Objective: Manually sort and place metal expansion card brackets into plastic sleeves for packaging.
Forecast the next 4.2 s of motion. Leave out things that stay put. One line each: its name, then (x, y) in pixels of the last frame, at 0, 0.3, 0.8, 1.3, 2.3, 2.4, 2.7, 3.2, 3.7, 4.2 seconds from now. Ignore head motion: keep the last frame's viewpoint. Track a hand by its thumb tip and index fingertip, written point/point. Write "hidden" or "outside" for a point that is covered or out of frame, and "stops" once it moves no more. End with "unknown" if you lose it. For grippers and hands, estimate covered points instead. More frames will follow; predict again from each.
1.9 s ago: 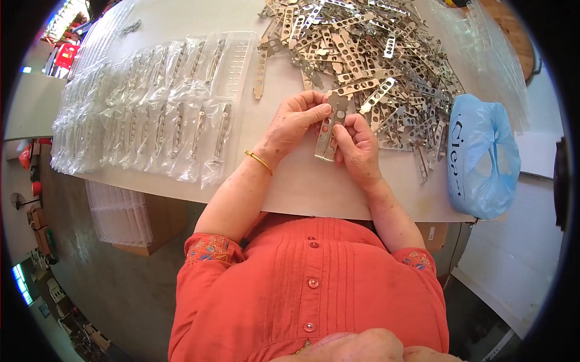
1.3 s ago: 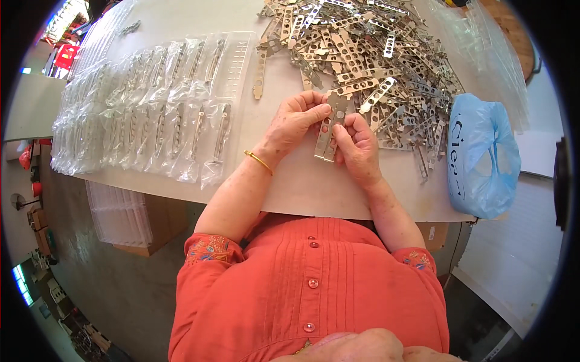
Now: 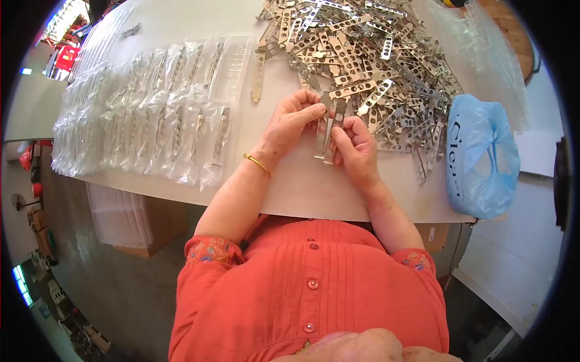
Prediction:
perforated metal bracket: (322, 129) (321, 126) (320, 139) (332, 137) (318, 136) (322, 137) (323, 132) (325, 133) (325, 135) (326, 140)
left hand: (323, 105)/(323, 101) (323, 105)/(323, 100) (333, 120)/(331, 125) (339, 120)/(338, 130) (337, 118)/(332, 118) (335, 118)/(329, 116) (333, 114)/(327, 107) (333, 116)/(334, 102) (334, 118)/(333, 115) (334, 122)/(333, 122)
right hand: (337, 130)/(337, 131) (340, 131)/(339, 128) (339, 132)/(339, 129) (346, 131)/(348, 131) (351, 125)/(347, 122) (349, 125)/(344, 122) (343, 124)/(338, 123) (344, 124)/(341, 124) (341, 125)/(338, 125) (340, 127)/(341, 121)

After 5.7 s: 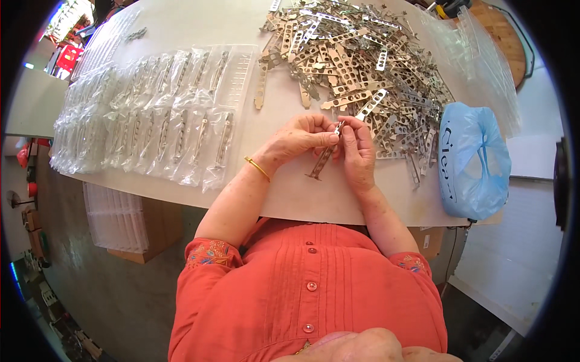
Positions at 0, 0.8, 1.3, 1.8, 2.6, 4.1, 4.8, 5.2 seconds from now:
perforated metal bracket: (326, 152) (325, 154) (325, 150) (334, 143) (341, 130) stops
perforated metal bracket: (328, 152) (326, 154) (327, 150) (336, 143) (342, 130) stops

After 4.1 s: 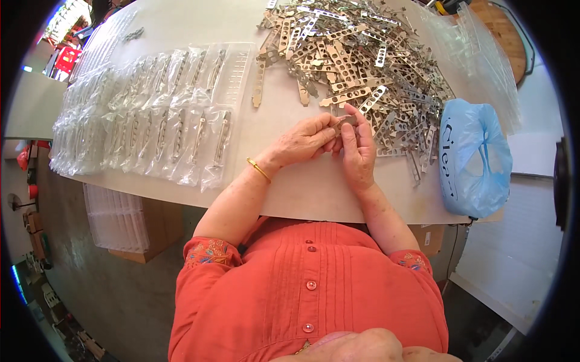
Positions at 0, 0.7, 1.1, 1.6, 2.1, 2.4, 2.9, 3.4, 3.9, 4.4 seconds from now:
perforated metal bracket: (341, 127) (341, 130) (343, 127) (335, 109) (312, 100) (310, 97) (309, 96) (313, 97) (316, 98) (320, 99)
perforated metal bracket: (343, 127) (343, 130) (344, 127) (335, 109) (312, 100) (310, 97) (309, 96) (313, 97) (316, 98) (320, 99)
left hand: (338, 131)/(344, 133) (339, 134)/(343, 136) (340, 132)/(343, 136) (334, 117)/(336, 119) (321, 108)/(324, 108) (319, 108)/(320, 110) (316, 108)/(319, 111) (328, 108)/(329, 109) stops
right hand: (347, 125)/(348, 108) (348, 128)/(345, 124) (346, 128)/(346, 113) (344, 129)/(346, 111) (319, 141)/(321, 139) (319, 144)/(321, 141) (414, 125)/(416, 125) (466, 150)/(466, 136) (464, 147)/(462, 137) (464, 140)/(463, 134)

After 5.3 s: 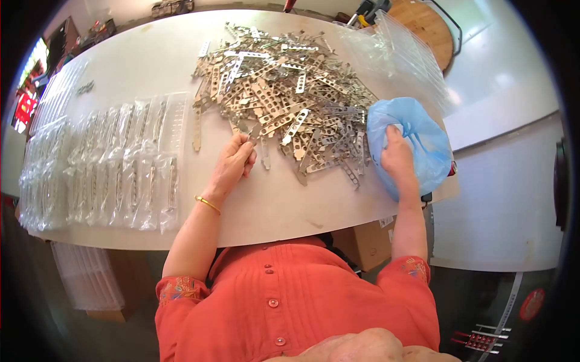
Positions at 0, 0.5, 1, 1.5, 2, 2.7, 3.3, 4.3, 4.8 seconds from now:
perforated metal bracket: (253, 135) (251, 135) (252, 143) (275, 163) (293, 199) (250, 171) (251, 164) (222, 166) (215, 169)
perforated metal bracket: (253, 135) (251, 135) (252, 143) (275, 163) (293, 199) (250, 171) (251, 164) (222, 166) (215, 169)
clear plastic sleeve: (397, 129) (401, 138) (389, 122) (285, 147) (306, 155) (314, 130) (304, 141) (274, 150) (259, 163)
left hand: (253, 143)/(256, 146) (250, 142)/(254, 145) (252, 145)/(254, 147) (270, 164)/(277, 165) (282, 201)/(287, 196) (249, 172)/(255, 173) (251, 165)/(257, 165) (221, 173)/(226, 167) (216, 178)/(221, 171)
right hand: (388, 141)/(389, 131) (405, 135)/(406, 136) (403, 163)/(405, 160) (296, 191)/(295, 186) (314, 142)/(311, 139) (352, 117)/(347, 119) (335, 129)/(333, 131) (308, 139)/(309, 138) (299, 147)/(296, 150)

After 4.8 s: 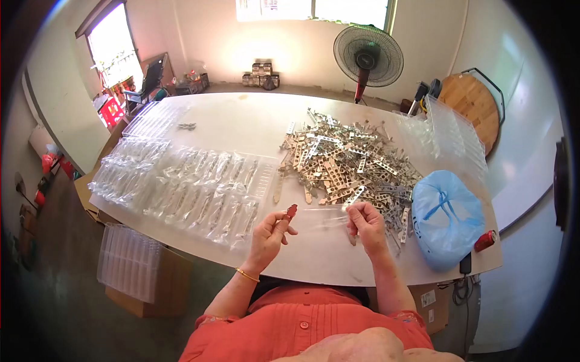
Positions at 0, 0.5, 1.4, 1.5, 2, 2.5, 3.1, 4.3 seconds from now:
perforated metal bracket: (288, 215) (280, 216) (306, 229) (308, 230) (315, 232) (322, 238) (323, 235) (313, 232)
perforated metal bracket: (288, 215) (280, 216) (306, 229) (308, 230) (315, 232) (322, 238) (323, 235) (313, 232)
clear plastic sleeve: (322, 218) (332, 206) (360, 205) (360, 206) (350, 213) (356, 223) (345, 232) (327, 211)
left hand: (287, 221)/(292, 218) (283, 221)/(288, 220) (303, 231)/(307, 233) (305, 232)/(308, 234) (314, 234)/(315, 223) (319, 239)/(322, 229) (322, 239)/(320, 242) (309, 238)/(311, 235)
right hand: (352, 210)/(350, 213) (352, 216)/(350, 209) (354, 210)/(351, 213) (353, 212)/(349, 214) (341, 219)/(339, 225) (342, 231)/(343, 234) (325, 237)/(326, 239) (330, 223)/(328, 225)

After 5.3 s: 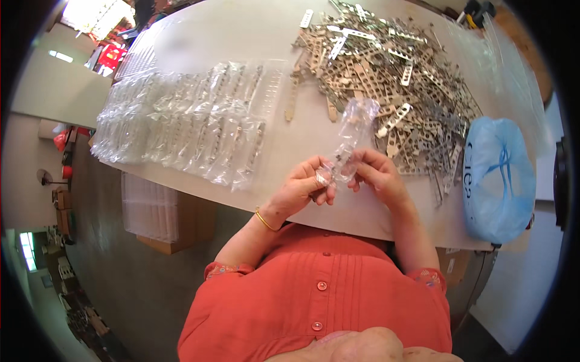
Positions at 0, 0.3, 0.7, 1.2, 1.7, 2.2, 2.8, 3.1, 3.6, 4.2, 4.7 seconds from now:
perforated metal bracket: (333, 168) (338, 176) (337, 181) (348, 174) (341, 167) (343, 168) (344, 172) (339, 169) (343, 176) (340, 177) (346, 174)
perforated metal bracket: (333, 168) (338, 176) (337, 181) (348, 174) (341, 167) (343, 168) (344, 172) (339, 169) (343, 176) (340, 177) (346, 174)
clear plastic sleeve: (349, 141) (354, 151) (360, 160) (360, 164) (352, 159) (354, 158) (351, 168) (349, 165) (349, 175) (343, 176) (349, 172)
left hand: (330, 173)/(336, 170) (333, 182)/(340, 174) (335, 182)/(343, 163) (340, 183)/(345, 166) (334, 178)/(333, 170) (335, 177)/(336, 172) (336, 181)/(342, 169) (332, 178)/(334, 172) (334, 183)/(343, 172) (328, 183)/(336, 179) (333, 180)/(339, 176)
right hand: (357, 164)/(348, 162) (357, 172)/(349, 169) (351, 176)/(343, 170) (346, 186)/(338, 184) (351, 179)/(345, 162) (349, 177)/(344, 167) (346, 183)/(340, 152) (352, 176)/(348, 148) (349, 186)/(337, 162) (354, 176)/(347, 168) (357, 175)/(351, 168)

